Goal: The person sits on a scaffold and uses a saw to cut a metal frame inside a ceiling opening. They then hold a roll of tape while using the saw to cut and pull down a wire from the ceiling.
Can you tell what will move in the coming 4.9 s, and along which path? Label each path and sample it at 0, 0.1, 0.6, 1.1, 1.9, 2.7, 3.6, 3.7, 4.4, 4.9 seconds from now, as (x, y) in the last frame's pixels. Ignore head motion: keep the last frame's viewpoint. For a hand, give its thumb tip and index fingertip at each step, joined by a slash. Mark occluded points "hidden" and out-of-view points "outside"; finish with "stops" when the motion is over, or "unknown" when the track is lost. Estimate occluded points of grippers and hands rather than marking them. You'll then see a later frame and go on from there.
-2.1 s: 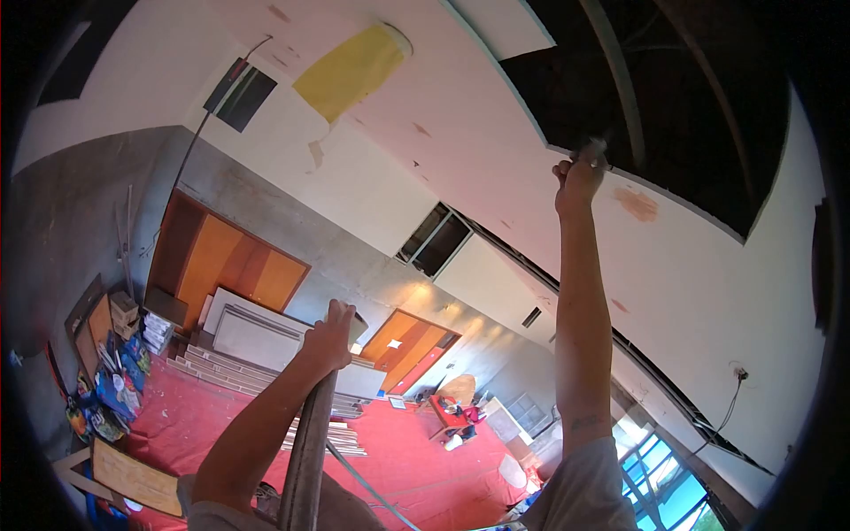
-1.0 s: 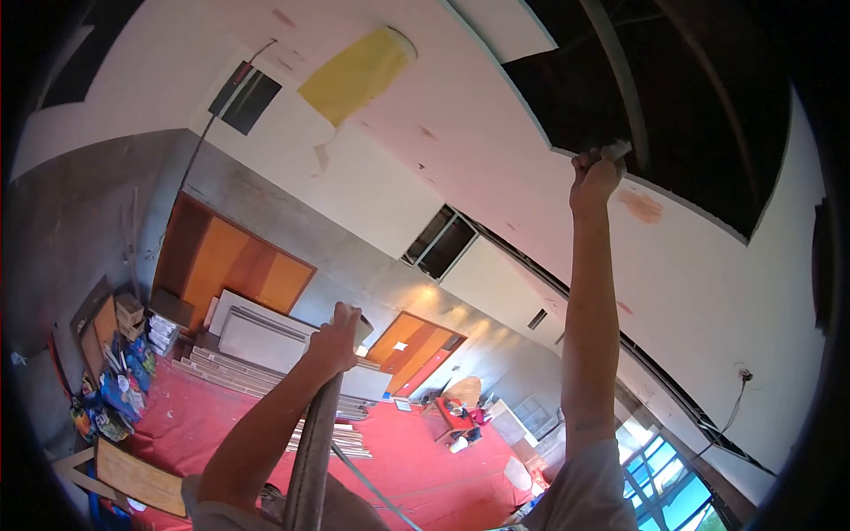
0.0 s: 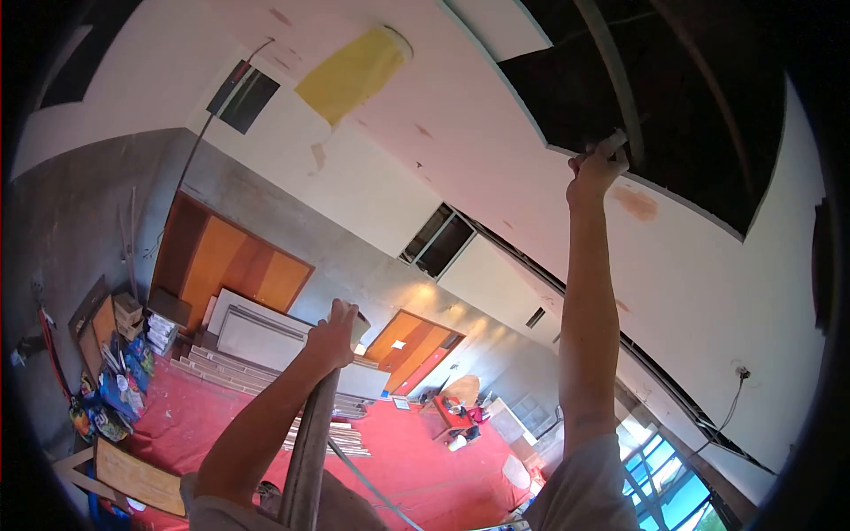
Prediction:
narrow hand saw with pale handle: (618, 138) (555, 103) (584, 157) (678, 182) (680, 179) (629, 25) (563, 103) (556, 164) (358, 470) (364, 460)
left hand: (345, 354)/(352, 307) (344, 354)/(351, 307) (349, 354)/(352, 308) (349, 355)/(353, 308) (350, 357)/(353, 310) (348, 354)/(353, 310) (344, 354)/(353, 309) (343, 353)/(351, 308) (373, 347)/(386, 310) (611, 6)/outside
right hand: (595, 130)/(591, 131) (586, 129)/(584, 127) (591, 202)/(591, 189) (670, 182)/(664, 177) (689, 174)/(683, 159) (644, 76)/(612, 63) (533, 181)/(512, 202) (523, 249)/(506, 264) (361, 496)/(354, 490) (371, 492)/(362, 483)

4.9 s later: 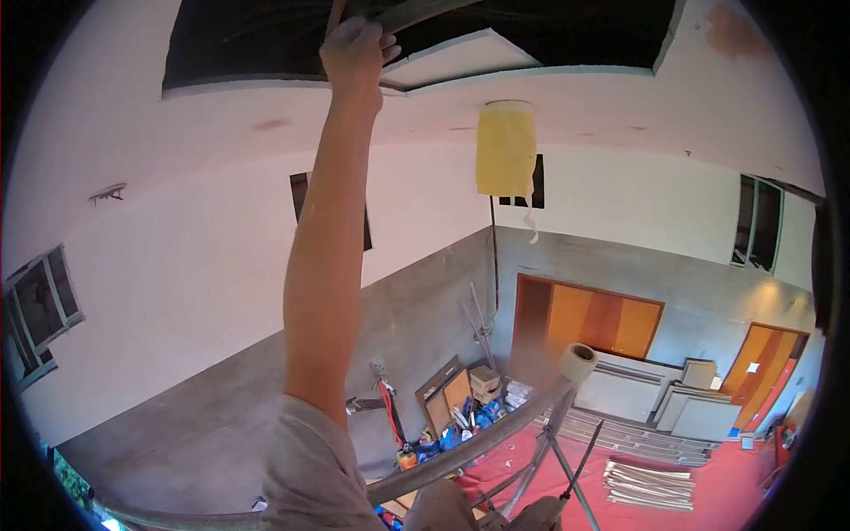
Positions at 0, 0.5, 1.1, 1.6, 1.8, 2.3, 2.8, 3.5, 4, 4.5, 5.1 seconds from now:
narrow hand saw with pale handle: (566, 495) (571, 496) (569, 494) (569, 494) (571, 494) outside (566, 495) (563, 494) (561, 494) (561, 509) (578, 512)
left hand: (378, 27)/(376, 20) outside outside outside outside (447, 41)/(450, 34) (599, 339)/(600, 321) (589, 370)/(592, 349) (578, 374)/(583, 350) (574, 381)/(581, 356) (577, 385)/(594, 359)

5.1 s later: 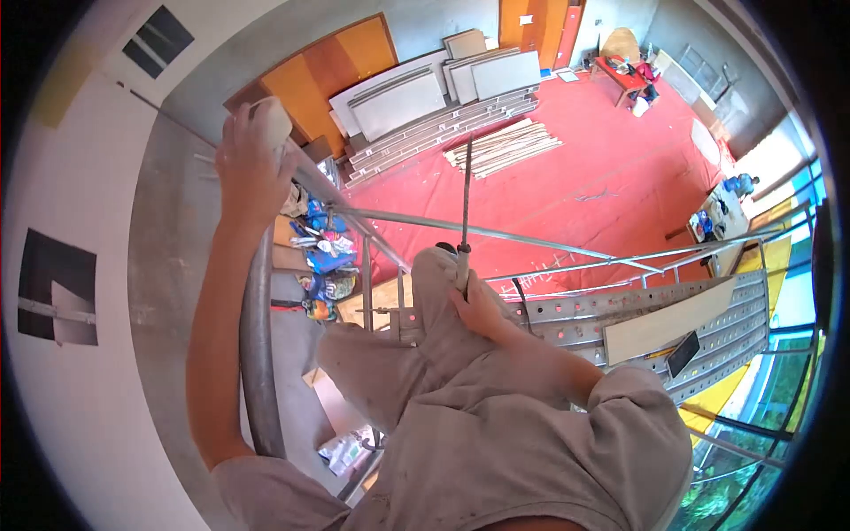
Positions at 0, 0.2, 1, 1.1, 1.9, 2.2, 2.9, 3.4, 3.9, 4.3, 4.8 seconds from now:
narrow hand saw with pale handle: (464, 250) (438, 248) (414, 281) (415, 281) (415, 278) (416, 273) stops
right hand: (451, 291)/(461, 278) (446, 290)/(454, 274) (437, 304)/(438, 283) (438, 302)/(439, 283) (441, 300)/(441, 282) (440, 299)/(442, 277) stops

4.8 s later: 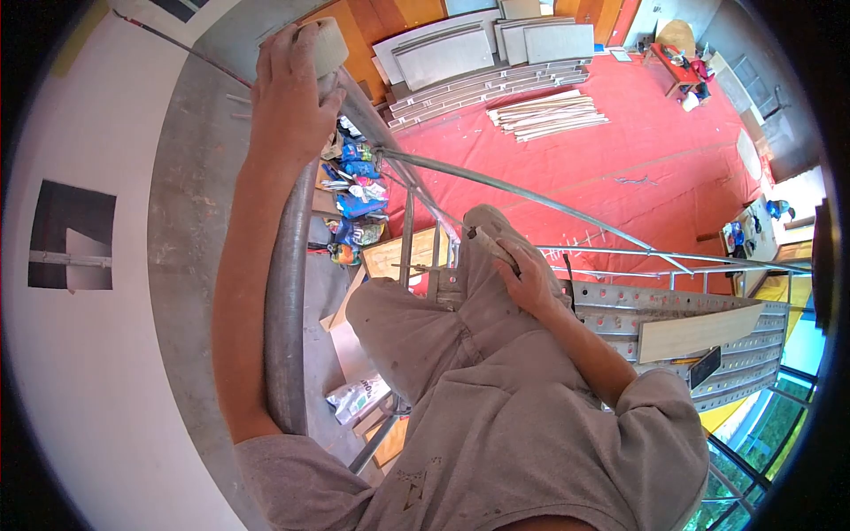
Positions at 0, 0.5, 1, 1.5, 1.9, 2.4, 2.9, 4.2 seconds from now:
narrow hand saw with pale handle: (473, 232) (471, 237) (472, 235) (473, 226) (470, 225) (469, 227) (469, 225) (455, 221)
right hand: (499, 263)/(502, 239) (498, 263)/(500, 242) (498, 263)/(501, 241) (497, 257)/(501, 236) (495, 255)/(498, 235) (495, 255)/(499, 233) (494, 256)/(497, 234) (480, 250)/(482, 230)

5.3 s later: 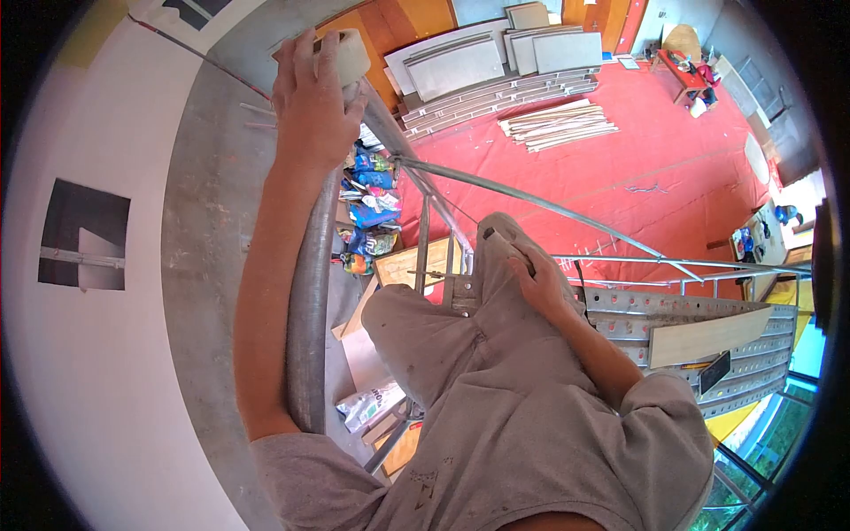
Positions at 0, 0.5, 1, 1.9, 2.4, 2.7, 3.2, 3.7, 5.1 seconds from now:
narrow hand saw with pale handle: (487, 232) (509, 225) (493, 237) (516, 243) (513, 246) (505, 248) (511, 245) (519, 238) (501, 244)
left hand: (357, 88)/(337, 36) (356, 87)/(338, 32) (356, 82)/(340, 37) (399, 139)/(404, 122) (397, 140)/(398, 131) (392, 127)/(391, 122) (383, 123)/(377, 129) (391, 125)/(390, 117) (395, 138)/(395, 131)
right hand: (512, 260)/(515, 243) (524, 261)/(528, 244) (513, 265)/(514, 253) (531, 274)/(529, 252) (526, 275)/(523, 251) (521, 277)/(518, 255) (526, 275)/(523, 255) (528, 272)/(530, 250) (521, 275)/(521, 252)

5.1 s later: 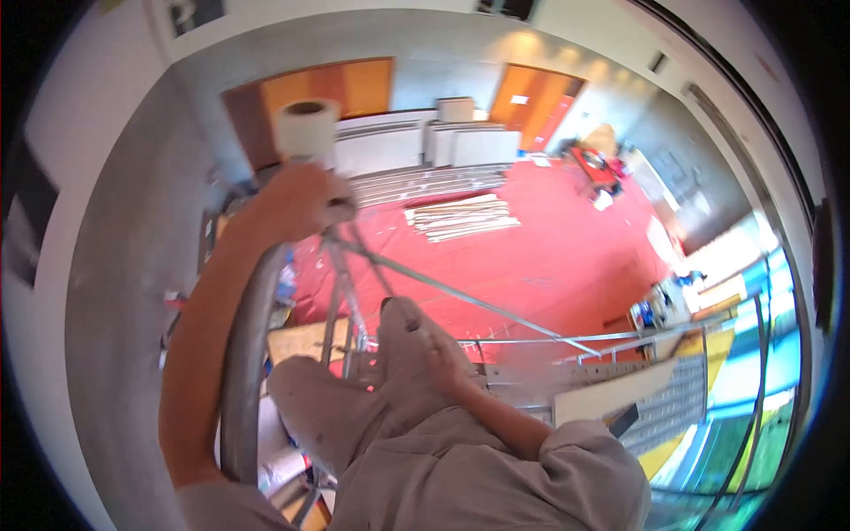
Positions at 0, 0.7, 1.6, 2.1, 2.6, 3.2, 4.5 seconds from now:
narrow hand saw with pale handle: (410, 323) (409, 296) (408, 313) (384, 333) (381, 345) (383, 342) (382, 333)
left hand: (344, 213)/(343, 207) (354, 244)/(353, 237) (366, 241)/(377, 220) (356, 245)/(367, 237) (341, 246)/(348, 242) (345, 217)/(351, 210) (336, 226)/(343, 213)
right hand: (428, 350)/(429, 330) (425, 326)/(424, 312) (421, 337)/(424, 329) (391, 358)/(398, 350) (383, 367)/(388, 367) (384, 369)/(389, 365) (384, 365)/(390, 360)

